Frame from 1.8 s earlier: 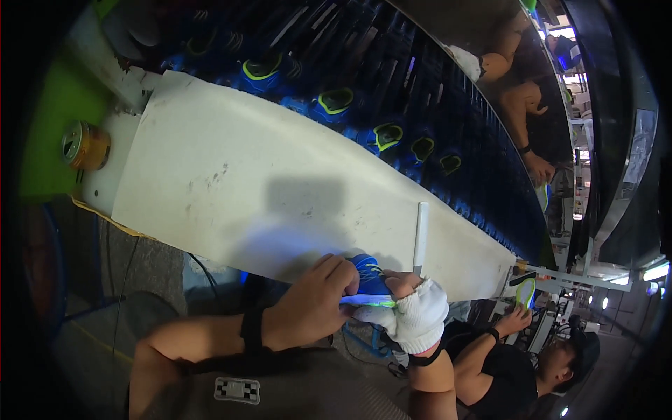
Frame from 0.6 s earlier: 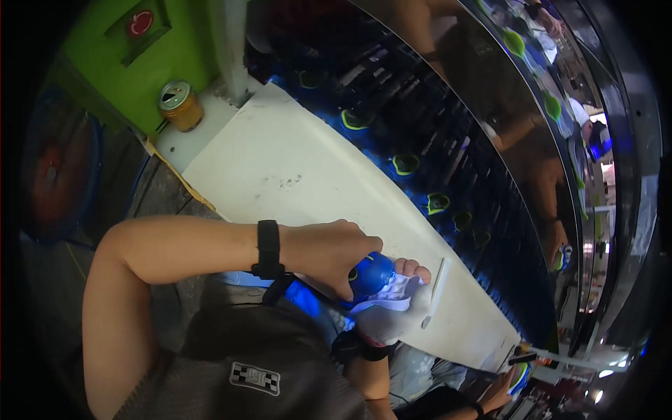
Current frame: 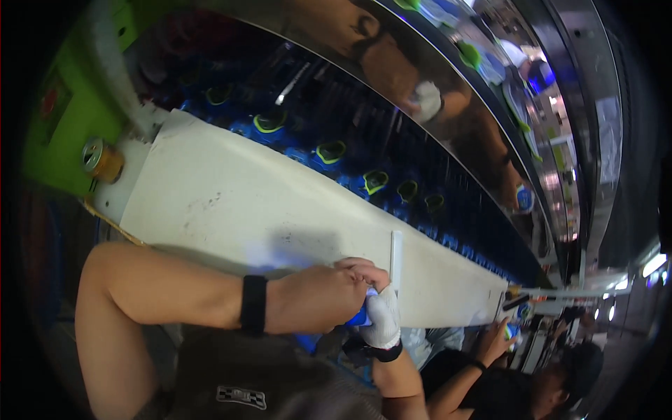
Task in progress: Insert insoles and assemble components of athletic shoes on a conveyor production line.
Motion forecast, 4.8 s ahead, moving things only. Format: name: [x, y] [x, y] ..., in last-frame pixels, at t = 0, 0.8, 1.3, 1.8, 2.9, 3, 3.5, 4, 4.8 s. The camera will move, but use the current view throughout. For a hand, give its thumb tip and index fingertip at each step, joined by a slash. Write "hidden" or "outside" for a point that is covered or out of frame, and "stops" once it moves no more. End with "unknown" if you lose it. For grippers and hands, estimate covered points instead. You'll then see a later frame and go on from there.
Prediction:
blue athletic shoe with white sole: [360, 311] [282, 278] [326, 295] [304, 290] hidden hidden hidden hidden hidden
blue shoe upper with lime collar: hidden hidden hidden hidden hidden [406, 208] [395, 205] [240, 261] [247, 269]
white and lime shoe sole: hidden hidden hidden hidden [547, 94] [547, 94] [547, 94] [547, 94] [297, 262]
left hand: [335, 315]/[342, 296] [281, 297]/[286, 261] [303, 319]/[329, 269] [288, 314]/[311, 281] [264, 263]/[265, 240] [270, 268]/[273, 246] [281, 250]/[284, 223] [264, 279]/[254, 245] [264, 290]/[256, 255]
right hand: [372, 291]/[360, 266] [272, 301]/[304, 253] [314, 326]/[351, 285] [301, 311]/[333, 284] [414, 180]/[435, 159] [395, 181]/[414, 186] [394, 215]/[404, 201] [520, 139]/[542, 129] [329, 250]/[332, 240]

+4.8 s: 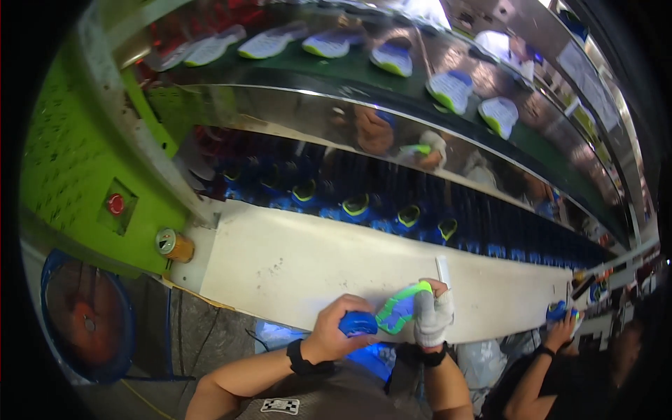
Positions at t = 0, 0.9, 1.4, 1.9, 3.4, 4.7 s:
blue shoe upper with lime collar: [358, 323] [366, 317] [364, 316] [337, 316] [363, 311] [323, 312]
white and lime shoe sole: [402, 307] [364, 328] [359, 323] [329, 340] [348, 317] [322, 311]
left hand: [377, 336]/[366, 310] [378, 344]/[353, 330] [363, 330]/[356, 307] [336, 303]/[334, 305] [348, 337]/[350, 311] [324, 333]/[326, 299]
right hand: [421, 293]/[421, 284] [377, 339]/[387, 321] [370, 339]/[385, 326] [321, 340]/[333, 323] [352, 334]/[372, 301] [343, 318]/[347, 284]

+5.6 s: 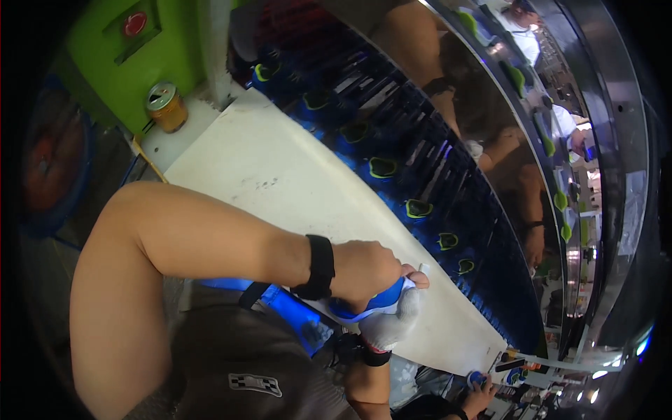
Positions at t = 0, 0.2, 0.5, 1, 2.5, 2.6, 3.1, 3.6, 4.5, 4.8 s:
blue shoe upper with lime collar: [378, 296] [386, 312] [362, 329] [309, 277] hidden hidden hidden hidden hidden hidden
white and lime shoe sole: [386, 304] [401, 313] [364, 309] [302, 300] hidden hidden hidden hidden hidden hidden
blue shoe upper with lime collar: hidden hidden hidden hidden [439, 241] [435, 227] [348, 262] [291, 252] [297, 251] [299, 256]
white and lime shoe sole: hidden hidden [556, 188] [556, 188] [556, 188] [556, 188] [556, 188] [556, 262] [314, 296] [296, 292]
left hand: [363, 300]/[385, 275] [373, 309]/[395, 289] [343, 322]/[346, 315] [280, 310]/[322, 277] unknown
right hand: [416, 292]/[409, 280] [423, 305]/[411, 283] [348, 334]/[368, 297] [303, 300]/[339, 264] [436, 232]/[444, 245] [432, 226]/[442, 233] [481, 229]/[506, 206] [558, 304]/[562, 292] [355, 303]/[338, 289] [300, 286]/[310, 287]

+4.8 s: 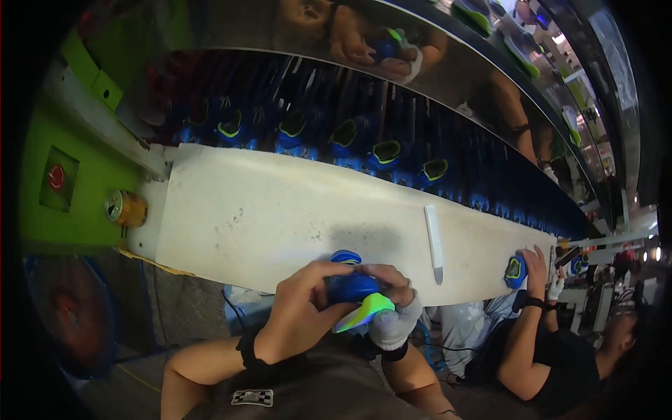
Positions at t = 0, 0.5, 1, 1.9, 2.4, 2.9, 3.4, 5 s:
blue shoe upper with lime collar: [351, 281] [349, 274] [327, 268] [319, 269] [348, 268] [336, 268] [307, 274] [339, 297]
white and lime shoe sole: [364, 313] [365, 298] [334, 293] [305, 294] [361, 293] [342, 291] [334, 292] [351, 292]
left hand: [353, 307]/[345, 281] [369, 309]/[341, 295] [324, 286]/[319, 268] [292, 260]/[291, 261] [335, 316]/[342, 283] [331, 299]/[322, 279] [304, 317]/[312, 263] [321, 300]/[322, 281]
right hand: [365, 305]/[374, 300] [372, 296]/[380, 289] [319, 297]/[345, 281] [299, 304]/[325, 286] [353, 302]/[381, 263] [334, 306]/[353, 271] [376, 271]/[368, 275] [326, 289]/[324, 244]

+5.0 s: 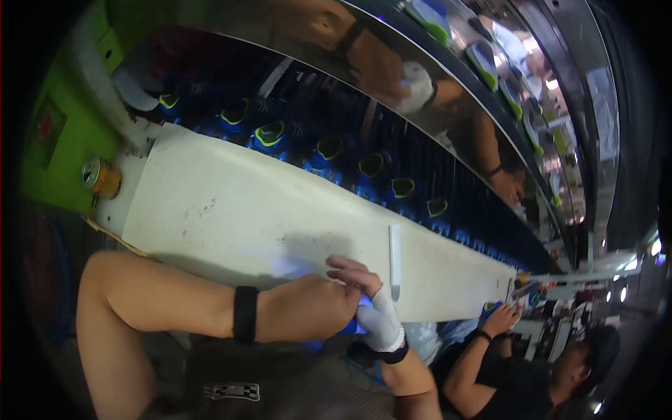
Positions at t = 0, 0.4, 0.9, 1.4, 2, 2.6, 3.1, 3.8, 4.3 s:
blue shoe upper with lime collar: [355, 318] [282, 291] [287, 279] [285, 284] [288, 267] hidden hidden hidden hidden
white and lime shoe sole: [363, 313] [276, 316] [278, 305] [275, 307] [281, 288] hidden hidden hidden hidden
blue shoe upper with lime collar: hidden hidden hidden hidden hidden [401, 193] [411, 189] [280, 264] [272, 270]
white and lime shoe sole: hidden hidden hidden hidden [532, 134] [532, 134] [532, 134] [533, 133] [525, 112]
left hand: [332, 319]/[336, 301] [263, 313]/[289, 287] [283, 303]/[285, 273] [285, 305]/[273, 278] [268, 290]/[264, 246] unknown
right hand: [346, 311]/[344, 266] [277, 321]/[297, 262] [294, 308]/[304, 271] [284, 311]/[305, 282] [298, 298]/[315, 276] [408, 186]/[423, 200] [410, 174]/[411, 174] [528, 134]/[533, 132] [540, 123]/[544, 122]

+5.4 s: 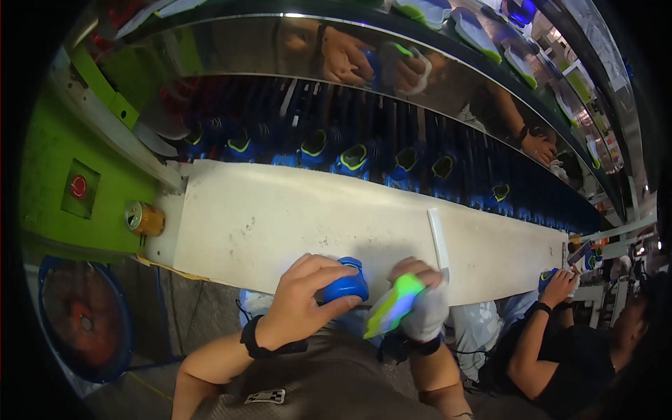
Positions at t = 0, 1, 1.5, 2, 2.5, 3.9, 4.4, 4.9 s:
blue shoe upper with lime collar: [344, 281] [353, 283] [328, 277] [315, 280] [300, 275] [341, 279] [307, 288] [293, 263]
white and lime shoe sole: [394, 304] [385, 310] [354, 308] [315, 303] [300, 297] [374, 311] [353, 296] [343, 269]
left hand: [355, 302]/[353, 272] [367, 316]/[343, 297] [333, 277]/[334, 268] [301, 270]/[283, 283] [297, 261]/[265, 275] [343, 301]/[329, 270] [306, 315]/[311, 266] [291, 288]/[293, 251]
right hand: [425, 289]/[407, 291] [367, 306]/[394, 300] [319, 307]/[330, 291] [304, 313]/[324, 299] [293, 306]/[310, 285] [362, 301]/[359, 289] [370, 278]/[356, 280] [311, 255]/[314, 243]

